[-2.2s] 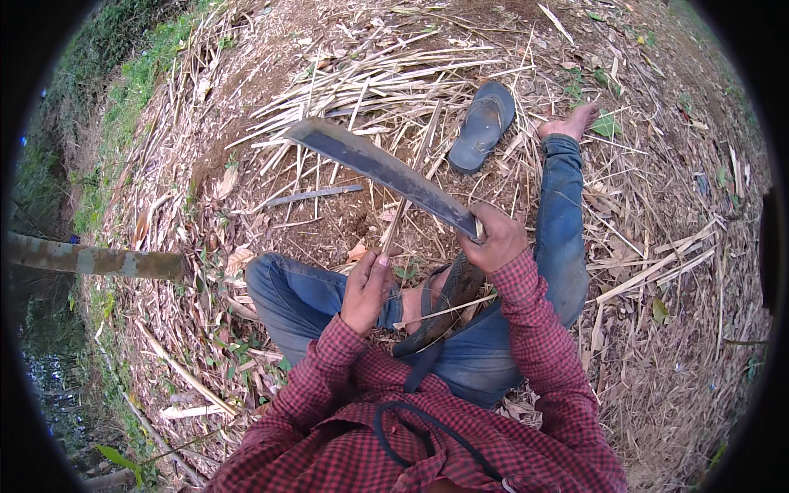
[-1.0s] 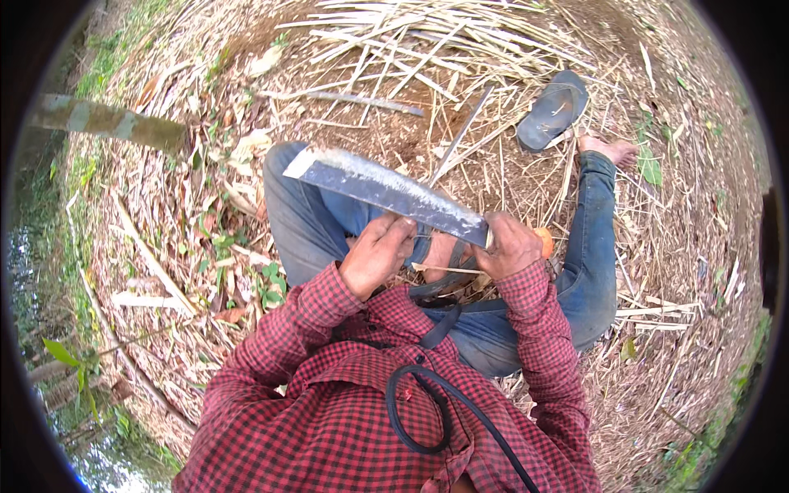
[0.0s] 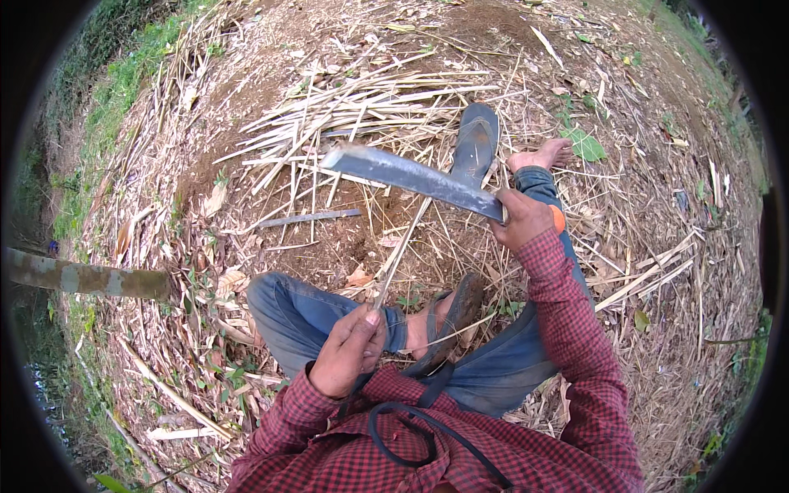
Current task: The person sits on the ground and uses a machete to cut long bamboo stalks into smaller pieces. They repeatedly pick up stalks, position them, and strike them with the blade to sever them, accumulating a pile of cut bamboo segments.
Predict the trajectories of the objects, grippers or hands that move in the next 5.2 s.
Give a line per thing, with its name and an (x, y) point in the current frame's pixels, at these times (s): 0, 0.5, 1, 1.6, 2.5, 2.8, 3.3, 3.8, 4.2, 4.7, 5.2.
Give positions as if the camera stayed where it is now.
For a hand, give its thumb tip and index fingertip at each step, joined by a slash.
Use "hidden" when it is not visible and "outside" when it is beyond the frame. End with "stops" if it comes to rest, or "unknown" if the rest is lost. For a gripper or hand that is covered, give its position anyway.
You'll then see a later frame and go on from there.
machete with orange handle: (438, 185) (419, 233) (482, 165) (491, 196) (418, 221) (400, 262) (439, 205) (432, 206) (469, 142) (410, 259) (428, 205)
thin bamboo strip: (401, 246) (415, 212) (325, 209) (376, 241) (423, 240) (420, 234) (423, 254) (417, 252) (399, 242) (422, 228) (405, 249)
left hand: (374, 313)/(374, 336) (386, 287)/(387, 288) (362, 274)/(373, 263) (413, 245)/(424, 237) (396, 290)/(399, 309) (401, 295)/(401, 317) (400, 303)/(398, 329) (397, 307)/(397, 330) (383, 303)/(395, 315) (406, 289)/(409, 296) (389, 306)/(389, 283)
right hand: (496, 214)/(502, 198) (481, 257)/(486, 238) (473, 236)/(483, 239) (449, 253)/(454, 245) (478, 274)/(487, 255) (472, 272)/(473, 252) (499, 245)/(504, 220) (498, 239)/(499, 217) (519, 213)/(528, 193) (482, 272)/(480, 256) (497, 239)/(501, 218)

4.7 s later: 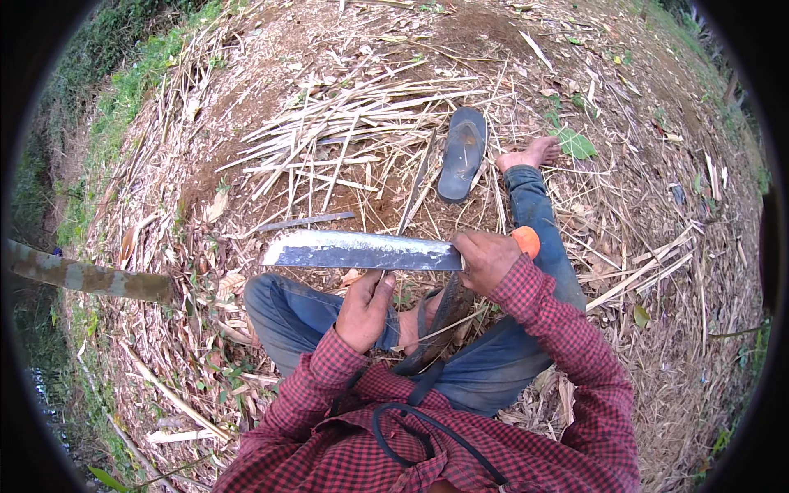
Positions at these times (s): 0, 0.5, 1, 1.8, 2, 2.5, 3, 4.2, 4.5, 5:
machete with orange handle: (394, 253) (411, 200) (428, 193) (495, 114) (414, 212) (402, 240) (416, 216) (485, 152) stops
thin bamboo strip: (404, 222) (389, 242) (399, 243) (357, 240) (372, 233) (382, 252) (376, 257) hidden hidden hidden
flat grey bamboo strip: (306, 221) (306, 221) (306, 221) (306, 221) (306, 221) (306, 221) (306, 221) (336, 215) (358, 231) (362, 230)
left hand: (390, 280)/(394, 288) (374, 297)/(374, 275) (375, 305)/(381, 287) (347, 319)/(357, 308) (356, 296)/(363, 300) (361, 308)/(373, 306) (353, 316)/(361, 309) (346, 226)/(346, 213) (343, 237)/(334, 218) (329, 246)/(326, 232)
right hand: (466, 264)/(463, 247) (480, 232)/(482, 210) (482, 222)/(483, 201) (516, 183)/(526, 171) (482, 237)/(484, 215) (464, 238)/(465, 217) (473, 241)/(475, 221) (519, 206)/(526, 197) stops

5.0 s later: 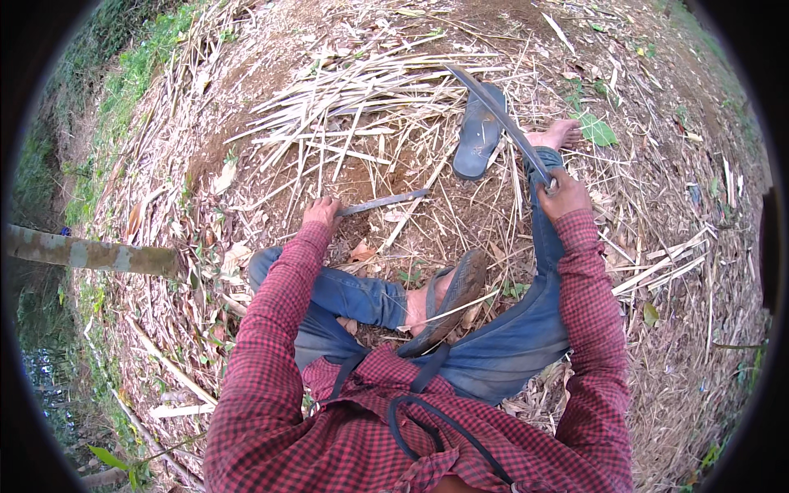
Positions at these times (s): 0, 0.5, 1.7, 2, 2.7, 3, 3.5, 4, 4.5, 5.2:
machete with orange handle: (508, 124) (507, 127) (385, 130) (382, 133) (398, 174) (388, 183) (401, 188) (404, 198) (419, 200) (419, 205)
flat grey bamboo strip: (374, 203) (338, 209) (391, 177) (388, 177) (392, 175) (384, 167) (374, 185) (357, 199) (363, 193) (352, 186)
left hand: (339, 219)/(336, 204) (292, 234)/(305, 212) (387, 163)/(380, 152) (384, 166)/(374, 154) (451, 52)/(456, 24) (315, 117)/(321, 98) (378, 164)/(368, 153) (350, 163)/(343, 163) (360, 151)/(352, 148) (339, 168)/(335, 169)
right hand: (542, 185)/(549, 178) (539, 188)/(548, 181) (410, 194)/(418, 208) (404, 197)/(411, 204) (407, 208)/(415, 213) (400, 214)/(417, 223) (404, 212)/(411, 231) (406, 214)/(419, 227) (433, 223)/(446, 229) (425, 223)/(435, 240)

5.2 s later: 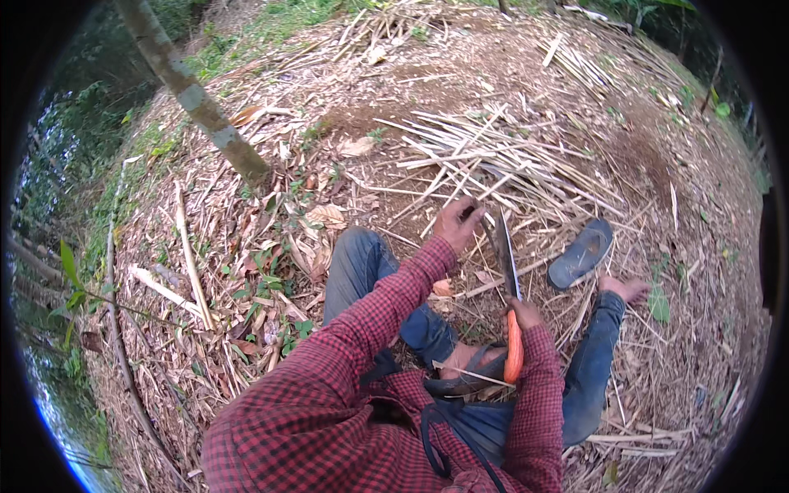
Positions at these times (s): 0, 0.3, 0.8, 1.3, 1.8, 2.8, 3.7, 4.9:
machete with orange handle: (510, 281) (513, 287) (493, 263) (497, 296) (531, 321) (492, 285) (499, 289) (541, 262)
flat grey bamboo strip: (488, 234) (461, 223) (481, 242) (481, 231) (463, 169) (483, 209) (501, 229) (495, 218)
left hand: (481, 213)/(475, 210) (443, 201)/(441, 202) (497, 218)/(466, 192) (487, 181)/(486, 191) (446, 144)/(457, 145) (472, 164)/(476, 187) (490, 171)/(489, 192) (490, 179)/(490, 199)
right hand: (507, 297)/(503, 315) (506, 303)/(506, 320) (493, 307)/(496, 329) (492, 325)/(499, 337) (518, 367)/(513, 384) (492, 318)/(498, 334) (498, 315)/(501, 334) (519, 304)/(509, 314)

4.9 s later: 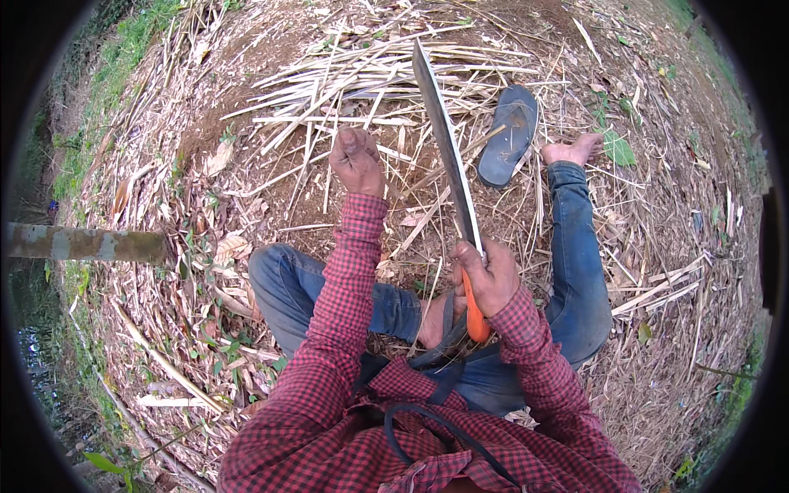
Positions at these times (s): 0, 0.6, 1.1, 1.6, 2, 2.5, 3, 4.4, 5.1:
machete with orange handle: (459, 185) (428, 232) (459, 231) (481, 197) (431, 195) (454, 207) (511, 150) (603, 126) (489, 193)
flat grey bamboo strip: (375, 166) (338, 169) (318, 158) (367, 121) (440, 134) (490, 156) (501, 190) (486, 213) (506, 155)
left hand: (341, 129)/(359, 146) (284, 139)/(313, 153) (286, 118)/(306, 126) (369, 172)/(373, 166) (409, 200)/(419, 214) (447, 233)/(462, 241) (459, 259)/(473, 254) (430, 302)/(437, 284) (477, 214)/(484, 207)
right hand: (456, 250)/(452, 262) (445, 266)/(463, 272) (462, 251)/(460, 269) (482, 240)/(484, 238) (483, 235)/(493, 211) (514, 231)/(522, 208) (548, 201)/(562, 180) (600, 189)/(608, 184) (540, 230)/(554, 206)

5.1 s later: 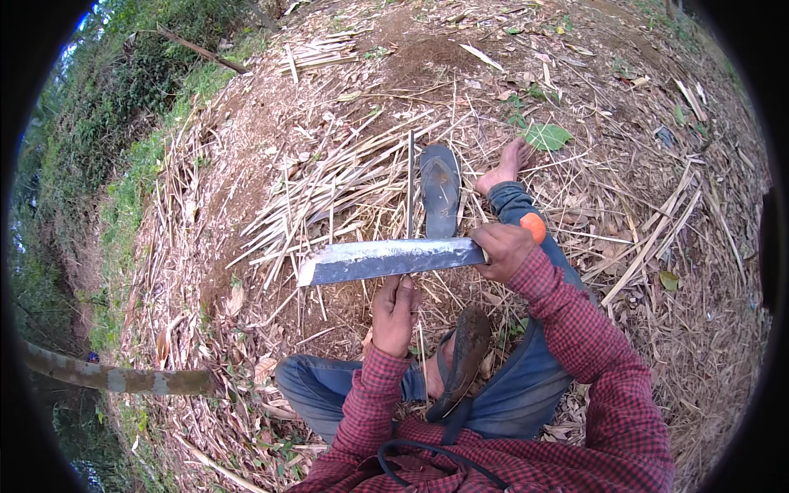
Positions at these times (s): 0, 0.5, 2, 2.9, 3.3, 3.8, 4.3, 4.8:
machete with orange handle: (417, 256) (458, 185) (414, 186) (409, 230) (416, 228) (399, 299) (400, 281) (403, 284)
flat grey bamboo strip: (409, 222) (422, 256) (347, 236) (375, 298) (389, 301) (391, 278) (377, 287) (387, 271)
left hand: (405, 279)/(415, 269) (409, 324)/(417, 305) (376, 276)/(379, 261) (361, 316)/(358, 293) (370, 334)/(372, 338) (382, 319)/(382, 324) (362, 332)/(368, 341) (364, 327)/(370, 336)
right hand: (480, 262)/(475, 237) (502, 219)/(508, 200) (441, 265)/(444, 256) (455, 302)/(450, 291) (469, 275)/(474, 264) (451, 316)/(448, 293) (445, 289)/(442, 273) (440, 292)/(435, 273)

